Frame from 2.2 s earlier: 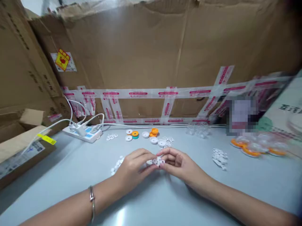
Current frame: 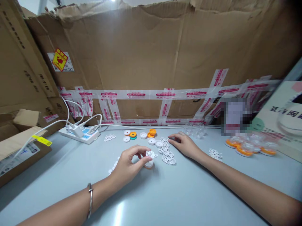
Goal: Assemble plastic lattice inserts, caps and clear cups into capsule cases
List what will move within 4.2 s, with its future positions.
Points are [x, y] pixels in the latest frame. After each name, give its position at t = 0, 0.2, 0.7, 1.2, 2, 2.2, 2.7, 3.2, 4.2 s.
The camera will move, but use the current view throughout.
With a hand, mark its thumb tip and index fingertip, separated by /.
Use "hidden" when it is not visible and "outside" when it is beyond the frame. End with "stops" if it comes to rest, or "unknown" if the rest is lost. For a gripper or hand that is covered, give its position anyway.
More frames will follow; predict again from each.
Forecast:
white lattice insert: [151, 154] [151, 155] [151, 156] [152, 159] [155, 160] [154, 160] [155, 159] [155, 160] [143, 149]
small white lattice flap: [168, 139] [169, 140] [172, 138] [157, 145] [154, 157] [154, 158] [154, 157] [154, 158] hidden
left hand: [149, 157]/[150, 153] [150, 157]/[151, 153] [151, 158]/[151, 154] [153, 163]/[152, 157] [156, 165]/[156, 157] [158, 166]/[157, 159] [155, 160]/[153, 153] [154, 165]/[156, 159] [144, 149]/[149, 145]
right hand: [169, 140]/[168, 139] [169, 140]/[169, 141] [171, 137]/[173, 139] [161, 150]/[155, 147] [156, 164]/[151, 155] [157, 166]/[151, 156] [156, 164]/[152, 156] [155, 164]/[154, 158] [153, 167]/[153, 153]

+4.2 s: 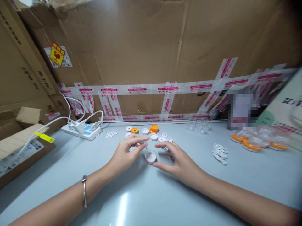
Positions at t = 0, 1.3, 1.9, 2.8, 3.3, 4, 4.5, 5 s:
white lattice insert: [144, 144] [151, 154] [155, 140] [153, 144] [156, 148] [160, 152] stops
orange and white cap: [151, 158] [152, 159] [154, 148] [152, 151] [154, 156] [158, 162] stops
clear plastic cup: hidden hidden hidden [203, 126] [194, 122] [163, 147] [163, 150] [162, 152]
left hand: [146, 145]/[151, 141] [150, 156]/[153, 159] [153, 147]/[152, 144] [152, 151]/[150, 148] [155, 152]/[154, 152] [158, 157]/[158, 156] stops
right hand: [155, 163]/[155, 149] [152, 163]/[152, 155] [156, 153]/[158, 142] [199, 127]/[207, 124] [197, 121]/[201, 118] [163, 153]/[159, 144] [163, 155]/[160, 148] [163, 157]/[161, 151]

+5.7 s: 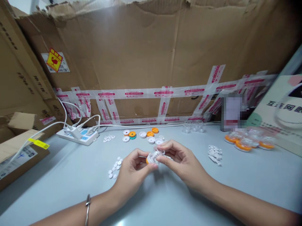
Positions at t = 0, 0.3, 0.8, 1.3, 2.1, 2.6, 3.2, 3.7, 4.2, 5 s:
white lattice insert: [157, 156] [156, 154] [157, 153] [158, 153] [150, 147] [148, 144] [157, 154] [159, 161] [163, 159] hidden
orange and white cap: [151, 160] [155, 164] [154, 162] [156, 162] [148, 155] [147, 152] [152, 161] [152, 166] [156, 164] [205, 147]
clear plastic cup: [158, 155] [157, 152] [158, 152] [159, 151] [150, 146] [148, 143] [157, 153] [160, 159] [165, 159] [216, 134]
left hand: [158, 164]/[151, 160] [158, 161]/[153, 161] [160, 166]/[157, 160] [160, 165]/[158, 161] [152, 153]/[148, 153] [150, 152]/[147, 152] [160, 165]/[153, 161] [161, 172]/[153, 166] [165, 185]/[152, 156] [152, 171]/[156, 162]
right hand: [157, 158]/[161, 155] [157, 152]/[159, 151] [155, 154]/[161, 151] [156, 157]/[161, 152] [169, 138]/[160, 137] [172, 142]/[155, 139] [157, 161]/[154, 145] [153, 166]/[155, 157] [156, 168]/[159, 158] [214, 136]/[213, 133]

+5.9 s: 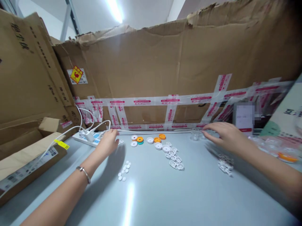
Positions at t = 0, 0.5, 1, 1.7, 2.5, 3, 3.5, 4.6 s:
clear plastic cup: [232, 141] [235, 143] [238, 146] stops
small white ring: hidden [121, 142] [160, 173] [161, 175] hidden hidden hidden hidden
round white cap: [134, 144] [134, 144] [134, 144] [135, 144] [160, 173] stops
left hand: [118, 140]/[119, 137] [122, 142]/[121, 142] [158, 174]/[160, 175] [137, 146]/[139, 148] [157, 176]/[159, 179] [144, 151]/[141, 150] [111, 160]/[115, 161] [117, 163]/[119, 164]
right hand: [204, 132]/[203, 132] [191, 141]/[188, 142] [172, 170]/[167, 174] [170, 177]/[166, 178] [170, 169]/[168, 173] [167, 177]/[162, 173] [166, 175]/[163, 174] [167, 179]/[162, 174]

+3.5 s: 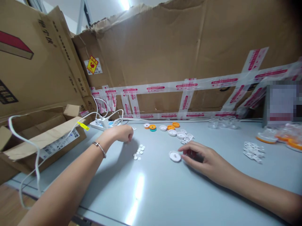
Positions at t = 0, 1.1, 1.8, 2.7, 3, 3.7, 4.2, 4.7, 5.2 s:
round white cap: [175, 156] [175, 156] [175, 163] [176, 165] [176, 165] [175, 166] [174, 165] [175, 163] [176, 159]
small white disc: hidden [135, 140] [174, 159] [176, 160] [175, 161] [174, 162] [177, 161] [177, 160] [176, 155]
left hand: [125, 141]/[129, 143] [131, 144]/[133, 145] [176, 161]/[175, 161] [177, 159]/[177, 162] [174, 161]/[177, 161] [171, 162]/[173, 162] [175, 160]/[176, 162] [174, 160]/[175, 163] [172, 159]/[176, 159]
right hand: [181, 155]/[178, 155] [183, 158]/[177, 153] [181, 167]/[174, 159] [183, 169]/[178, 159] [183, 168]/[179, 160] [181, 168]/[179, 160] [182, 169]/[181, 161] [182, 167]/[180, 159] [182, 162]/[178, 159]

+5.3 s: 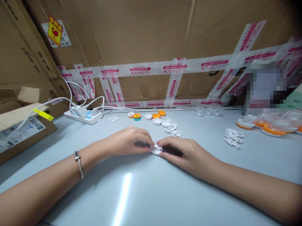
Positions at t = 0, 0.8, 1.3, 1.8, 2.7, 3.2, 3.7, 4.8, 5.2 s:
small white disc: hidden hidden hidden hidden [121, 143] [152, 144] [156, 148] [153, 149] [153, 153]
left hand: [152, 150]/[157, 150] [152, 152]/[157, 153] [152, 153]/[155, 154] [146, 150]/[153, 153] [115, 145]/[120, 147] [149, 145]/[153, 144] [149, 149]/[153, 153] [140, 152]/[153, 157] [127, 145]/[132, 142]

